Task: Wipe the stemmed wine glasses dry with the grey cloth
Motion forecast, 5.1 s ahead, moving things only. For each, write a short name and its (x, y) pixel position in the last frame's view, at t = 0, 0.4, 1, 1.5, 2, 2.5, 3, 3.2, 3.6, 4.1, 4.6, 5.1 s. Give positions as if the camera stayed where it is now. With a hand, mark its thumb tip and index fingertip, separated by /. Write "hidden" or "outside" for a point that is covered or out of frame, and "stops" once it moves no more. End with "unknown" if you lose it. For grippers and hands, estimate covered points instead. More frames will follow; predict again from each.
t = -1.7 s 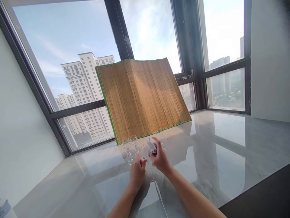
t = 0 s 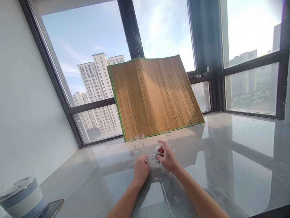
clear stemmed wine glass: (154, 160) (153, 160) (153, 159) (153, 159) (154, 156) (154, 160) (154, 159) (155, 158) (156, 156) (157, 155) stops
left hand: (146, 160)/(150, 161) (146, 160)/(149, 161) (147, 163)/(150, 157) (146, 163)/(147, 153) (148, 161)/(151, 154) (147, 163)/(150, 157) (147, 163)/(150, 157) (148, 163)/(151, 157) (152, 164)/(152, 156) (151, 163)/(152, 155) stops
right hand: (160, 156)/(157, 143) (160, 159)/(153, 149) (164, 162)/(158, 144) (164, 161)/(160, 147) (163, 156)/(160, 141) (162, 158)/(158, 146) (161, 156)/(160, 145) (161, 156)/(160, 145) (163, 154)/(160, 145) (164, 153)/(160, 143) (164, 152)/(161, 143) (165, 150)/(163, 143)

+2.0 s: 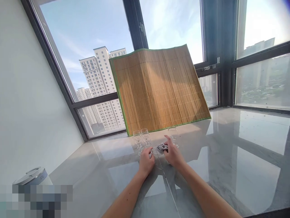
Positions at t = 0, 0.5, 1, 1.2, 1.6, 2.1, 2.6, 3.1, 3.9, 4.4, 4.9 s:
grey cloth: (163, 148) (161, 154) (161, 152) (162, 151) (164, 149) (165, 148) (166, 146) (167, 145) (165, 147) (160, 153) (171, 142)
right hand: (167, 151)/(164, 136) (166, 153)/(162, 140) (165, 151)/(164, 140) (165, 150)/(163, 140) (167, 149)/(164, 140) (168, 148)/(164, 138) (168, 147)/(166, 138) (170, 145)/(167, 138) (169, 148)/(166, 140) (163, 154)/(160, 143) (172, 141)/(175, 133)

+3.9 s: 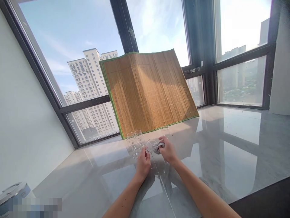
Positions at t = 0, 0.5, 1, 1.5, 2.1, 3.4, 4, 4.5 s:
grey cloth: (159, 147) (153, 153) (164, 142) (158, 154) (156, 151) (162, 146) stops
clear stemmed wine glass: (152, 147) (151, 148) (154, 146) (154, 154) (154, 148) (163, 138) (164, 137) (166, 136)
clear stemmed wine glass: (132, 147) (132, 147) (132, 147) (132, 147) (132, 147) (131, 144) (132, 144) (147, 148)
left hand: (148, 153)/(149, 148) (147, 154)/(149, 149) (145, 157)/(147, 150) (145, 158)/(149, 155) (147, 151)/(149, 155) (133, 150)/(127, 148) (138, 151)/(136, 149) (152, 154)/(149, 152)
right hand: (162, 148)/(159, 140) (157, 154)/(154, 144) (164, 141)/(167, 133) (159, 150)/(157, 141) (157, 148)/(157, 137) (163, 145)/(171, 132) stops

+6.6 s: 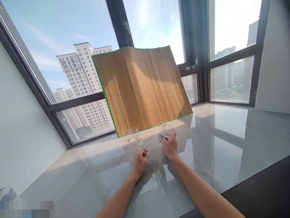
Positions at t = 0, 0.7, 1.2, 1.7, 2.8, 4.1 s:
grey cloth: (163, 138) (163, 139) (164, 137) (163, 141) (155, 143) (152, 145)
left hand: (148, 153)/(149, 154) (148, 153)/(149, 154) (149, 153)/(149, 154) (148, 153)/(149, 153) (141, 150)/(140, 145) (140, 152)/(143, 151)
right hand: (166, 138)/(172, 129) (167, 137)/(173, 129) (167, 137)/(174, 129) (167, 137)/(172, 129) (155, 141)/(155, 133) (153, 138)/(155, 131)

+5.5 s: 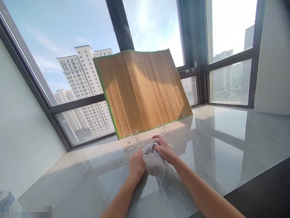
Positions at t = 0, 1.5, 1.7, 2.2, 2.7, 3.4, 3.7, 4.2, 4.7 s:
grey cloth: (153, 157) (152, 157) (153, 158) (156, 159) (175, 157) (172, 152) (172, 152) (176, 157) (146, 149)
clear stemmed wine glass: (149, 152) (147, 147) (146, 145) (149, 146) (173, 140) (170, 137) stops
clear stemmed wine glass: (137, 140) (137, 140) (137, 140) (137, 140) (137, 140) (137, 140) (137, 140) (137, 140) (144, 152)
left hand: (140, 157)/(143, 155) (149, 157)/(152, 152) (146, 161)/(149, 152) (143, 160)/(145, 151) (145, 158)/(147, 154) (145, 158)/(147, 154) (145, 158)/(147, 154) (145, 158)/(147, 154) (140, 154)/(140, 151)
right hand: (155, 148)/(152, 139) (152, 155)/(148, 142) (153, 155)/(149, 143) (156, 157)/(152, 147) (177, 151)/(176, 142) (174, 148)/(172, 139) (173, 147)/(171, 138) (178, 151)/(179, 140) (150, 152)/(148, 141)

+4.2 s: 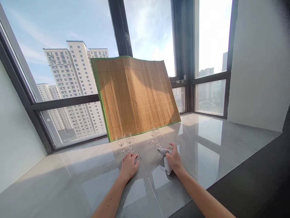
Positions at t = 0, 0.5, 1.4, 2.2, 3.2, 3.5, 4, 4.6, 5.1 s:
grey cloth: (165, 159) (139, 152) (148, 150) (147, 159) (143, 162) (143, 160) (143, 160) (144, 151) (146, 150)
clear stemmed wine glass: (130, 144) (136, 155) (142, 155) (140, 157) (142, 149) (142, 147) (143, 146) (144, 139) (145, 137)
clear stemmed wine glass: (121, 142) (121, 142) (121, 142) (121, 142) (121, 142) (121, 142) (121, 142) (121, 142) (117, 147)
left hand: (137, 161)/(138, 157) (132, 157)/(132, 154) (129, 161)/(133, 159) (128, 161)/(132, 158) (137, 160)/(142, 156) (136, 160)/(141, 154) (126, 156)/(130, 153) (124, 158)/(125, 157) (121, 153)/(115, 149)
right hand: (168, 154)/(169, 144) (143, 154)/(141, 144) (151, 152)/(149, 143) (147, 157)/(146, 148) (140, 158)/(141, 146) (141, 156)/(143, 145) (143, 155)/(143, 145) (147, 147)/(147, 138) (148, 149)/(150, 139)

